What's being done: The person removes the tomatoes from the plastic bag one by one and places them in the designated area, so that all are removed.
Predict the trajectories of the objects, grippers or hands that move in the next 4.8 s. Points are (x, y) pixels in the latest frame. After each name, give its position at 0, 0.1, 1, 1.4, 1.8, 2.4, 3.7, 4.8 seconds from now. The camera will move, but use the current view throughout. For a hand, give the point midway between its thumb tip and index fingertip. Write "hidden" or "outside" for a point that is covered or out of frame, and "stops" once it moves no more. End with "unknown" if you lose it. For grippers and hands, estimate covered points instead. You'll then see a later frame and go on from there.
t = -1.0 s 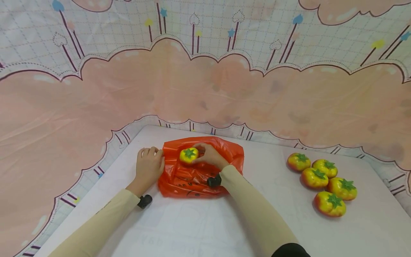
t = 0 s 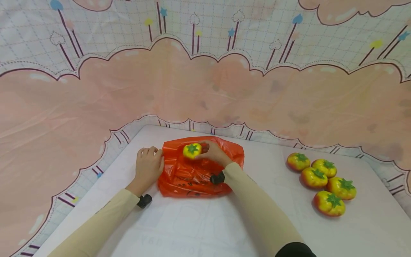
yellow-red tomato with green stem: (192, 151) (192, 150) (201, 141) (215, 141) (239, 145) (259, 155) (286, 174) (290, 176)
right hand: (192, 150) (192, 149) (201, 142) (215, 142) (239, 146) (259, 156) (286, 176) (291, 179)

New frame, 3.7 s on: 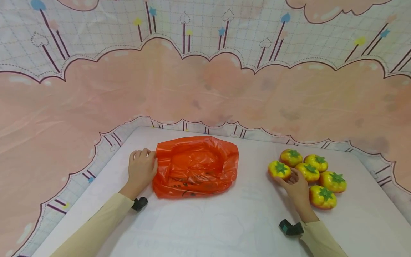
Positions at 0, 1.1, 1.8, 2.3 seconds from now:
right hand: (280, 173) (285, 176) (289, 174) (294, 169)

